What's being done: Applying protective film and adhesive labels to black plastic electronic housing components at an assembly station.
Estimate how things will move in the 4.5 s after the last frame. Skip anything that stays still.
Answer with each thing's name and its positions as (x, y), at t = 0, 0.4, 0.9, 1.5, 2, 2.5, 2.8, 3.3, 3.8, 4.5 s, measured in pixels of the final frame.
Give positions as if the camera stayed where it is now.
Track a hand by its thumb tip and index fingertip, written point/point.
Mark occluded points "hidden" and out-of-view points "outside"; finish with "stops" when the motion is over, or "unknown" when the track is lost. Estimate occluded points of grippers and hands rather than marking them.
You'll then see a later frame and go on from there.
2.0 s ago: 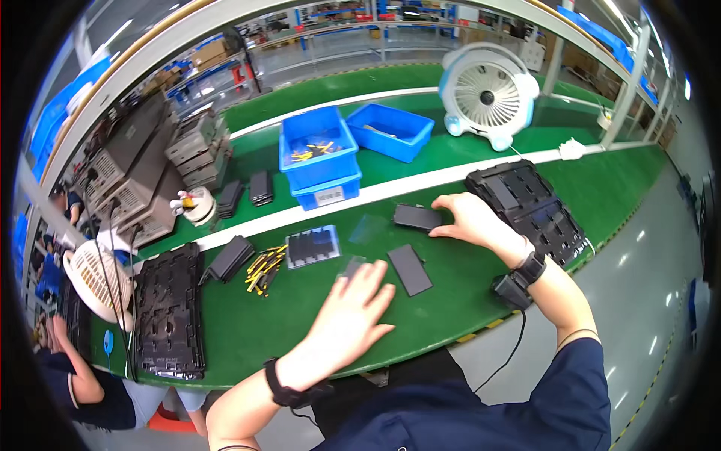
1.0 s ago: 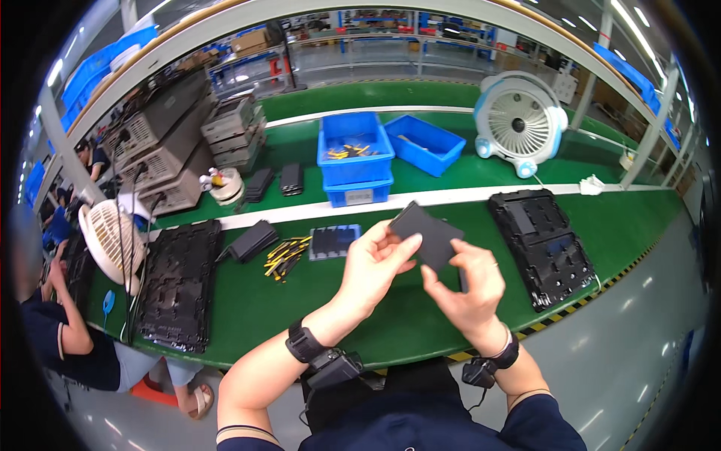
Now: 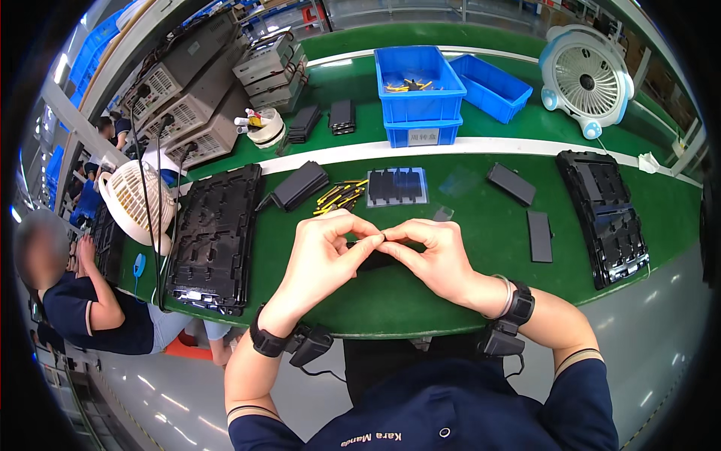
flat black rectangular housing: (377, 255) (378, 251) (382, 249) (386, 265) (383, 271) (361, 266) (363, 262) (367, 261) (373, 265) (362, 265)
left hand: (377, 239)/(374, 236) (362, 223)/(364, 223) (383, 242)/(375, 213) (387, 253)/(386, 228) (380, 258)/(380, 230) (353, 250)/(347, 223) (353, 250)/(343, 224) (365, 258)/(351, 227) (374, 262)/(363, 233) (361, 264)/(348, 236)
right hand: (387, 245)/(384, 235) (393, 233)/(390, 225) (395, 236)/(393, 224) (410, 247)/(401, 240) (401, 248)/(393, 243) (376, 231)/(370, 229) (373, 245)/(371, 233) (382, 241)/(377, 224) (377, 229)/(375, 231) (380, 252)/(378, 235)

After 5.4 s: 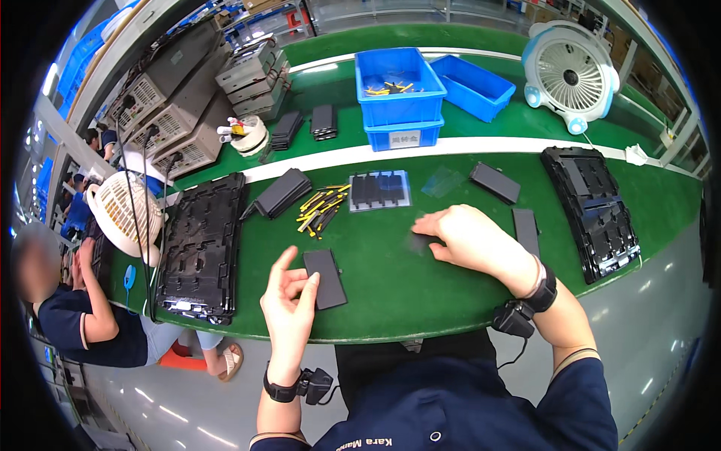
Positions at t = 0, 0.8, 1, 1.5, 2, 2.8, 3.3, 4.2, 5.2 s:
flat black rectangular housing: (324, 278) (327, 279) (327, 279) (327, 279) (327, 279) (325, 274) (368, 267) stops
clear film with black label: (418, 240) hidden hidden hidden (411, 222) (411, 222) hidden hidden hidden
thin black adhesive strip: hidden (347, 200) (353, 213) (374, 211) (409, 177) (387, 204) (371, 225) (361, 243) hidden
yellow-tabbed strip backing: hidden hidden hidden (333, 214) (380, 112) hidden hidden hidden hidden
left hand: (315, 279)/(293, 250) (341, 213)/(339, 207) (346, 216)/(346, 207) (362, 215)/(364, 209) (360, 102)/(359, 103) (346, 288)/(298, 251) (366, 269)/(359, 243) (372, 271)/(358, 233) (363, 241)/(361, 238)
right hand: (438, 243)/(425, 233) (368, 210)/(362, 200) (367, 214)/(362, 203) (388, 221)/(385, 205) (416, 186)/(409, 174) (402, 210)/(397, 200) (386, 229)/(380, 221) (375, 240)/(375, 237) (377, 251)/(376, 237)

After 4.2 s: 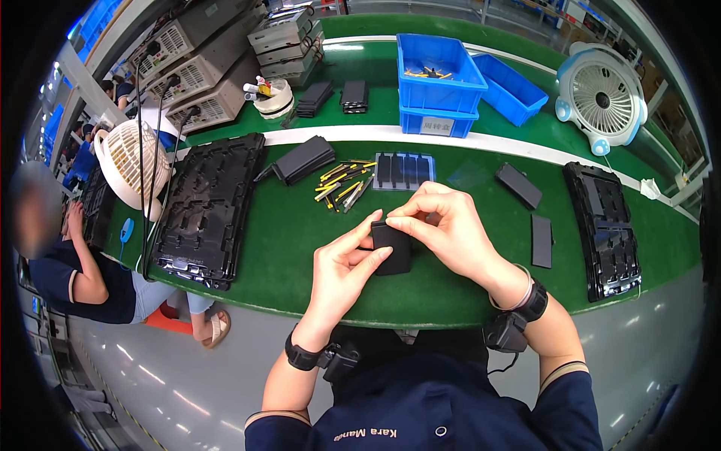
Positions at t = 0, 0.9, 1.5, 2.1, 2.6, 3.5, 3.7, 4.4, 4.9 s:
flat black rectangular housing: (391, 248) (388, 249) (386, 245) (396, 237) (387, 232) (397, 243) (402, 245) (379, 240) (391, 245)
left hand: (387, 254)/(378, 212) (383, 220)/(381, 218) (373, 208)/(375, 210) (392, 226)/(387, 199) (379, 221)/(372, 189) (390, 239)/(387, 204) (393, 240)/(391, 206) (375, 242)/(367, 208) (388, 248)/(381, 217)
right hand: (398, 222)/(397, 218) (397, 233)/(397, 219) (399, 227)/(400, 212) (407, 201)/(402, 205) (398, 221)/(397, 194) (401, 207)/(398, 202) (406, 206)/(404, 217) (398, 228)/(394, 209) (403, 209)/(397, 216)

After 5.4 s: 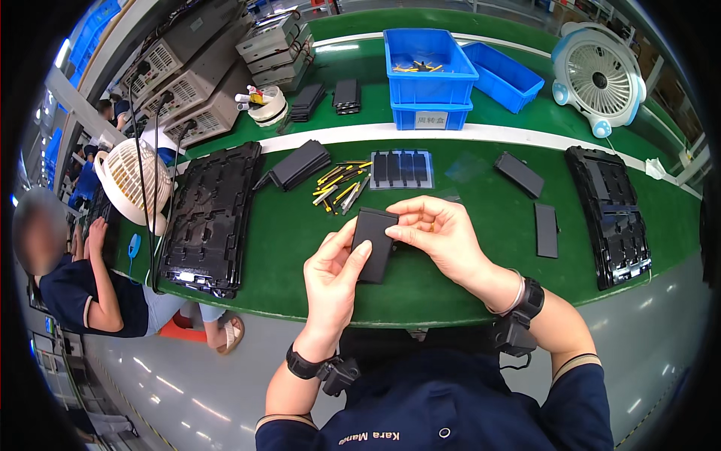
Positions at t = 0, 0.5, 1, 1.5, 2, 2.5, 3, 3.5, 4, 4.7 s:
flat black rectangular housing: (373, 245) (375, 248) (377, 249) (369, 252) (337, 254) (328, 263) (328, 257) (328, 257) (324, 266) (375, 260)
clear film with black label: (445, 202) (445, 202) (445, 202) (445, 202) (431, 209) (438, 292) (400, 292) (424, 248) (420, 253) hidden
clear plastic release liner: hidden hidden hidden hidden hidden hidden hidden (357, 263) (444, 40) hidden
left hand: (369, 247)/(363, 216) (373, 248)/(365, 217) (376, 250)/(364, 218) (366, 254)/(354, 221) (335, 255)/(315, 223) (329, 260)/(310, 226) (399, 282)/(397, 254) (352, 264)/(353, 237) (329, 289)/(295, 248) (366, 272)/(363, 249)
right hand: (392, 233)/(388, 210) (389, 222)/(383, 210) (393, 225)/(387, 210) (387, 243)/(381, 220) (446, 239)/(442, 199) (445, 299)/(442, 292) (410, 286)/(398, 280) (422, 253)/(408, 214) (464, 53)/(458, 45) (391, 252)/(379, 207)

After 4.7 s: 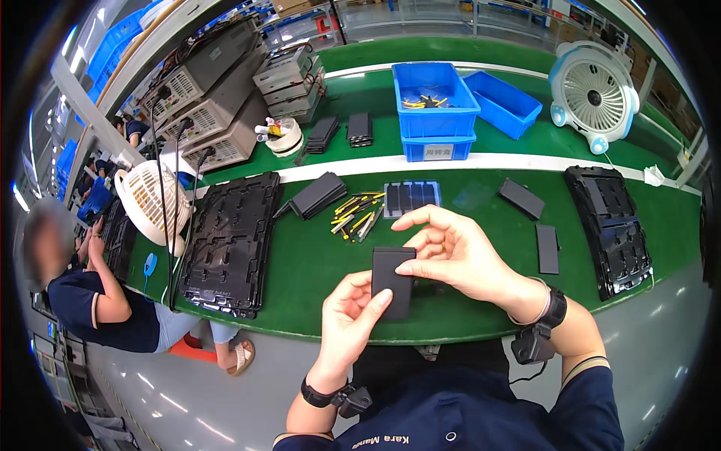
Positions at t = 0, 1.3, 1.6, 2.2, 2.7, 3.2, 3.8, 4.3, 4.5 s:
flat black rectangular housing: (392, 282) (398, 284) (404, 287) (418, 288) (409, 282) (425, 287) (385, 268) (400, 287) (400, 288)
left hand: (384, 293)/(381, 272) (389, 306)/(410, 281) (379, 287)/(409, 276) (390, 290)/(421, 280) (379, 282)/(413, 273) (399, 289)/(427, 277) (369, 273)/(389, 257) (393, 310)/(414, 286) (393, 309)/(415, 287)
right hand: (407, 274)/(396, 235) (462, 312)/(443, 291) (447, 281)/(441, 235) (435, 251)/(423, 259) (422, 272)/(412, 241) (434, 245)/(431, 257) (461, 256)/(445, 249) (460, 306)/(448, 291) (460, 306)/(448, 291)

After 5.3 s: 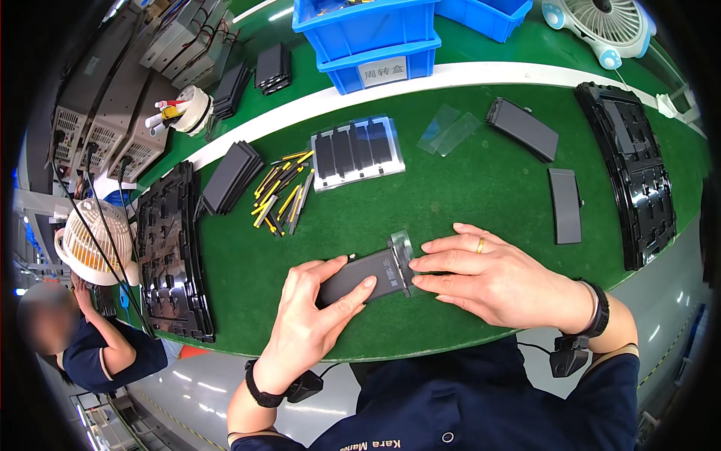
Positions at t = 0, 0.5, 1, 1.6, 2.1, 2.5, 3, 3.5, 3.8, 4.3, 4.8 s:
flat black rectangular housing: (362, 278) (361, 279) (352, 269) (362, 287) (347, 284) (351, 291) (350, 275) (345, 266) (346, 268) (363, 302) (354, 294)
clear film with black label: (402, 262) (402, 263) (396, 240) (333, 250) (328, 249) (329, 250) (344, 252) (346, 238) (350, 242) (373, 262) (364, 252)
left hand: (358, 307)/(378, 283) (357, 308)/(378, 283) (349, 301)/(364, 271) (357, 289)/(351, 259) (346, 280)/(340, 253) (346, 288)/(341, 259) (351, 279)/(318, 243) (356, 273)/(329, 245) (357, 280)/(334, 253) (350, 297)/(340, 261) (346, 287)/(332, 253)
right hand: (446, 302)/(428, 284) (444, 303)/(426, 285) (435, 289)/(421, 226) (367, 275)/(360, 240) (384, 273)/(363, 237) (387, 265)/(378, 232) (347, 305)/(362, 279) (350, 280)/(350, 264) (357, 282)/(369, 268) (429, 241)/(407, 229) (395, 284)/(376, 242)

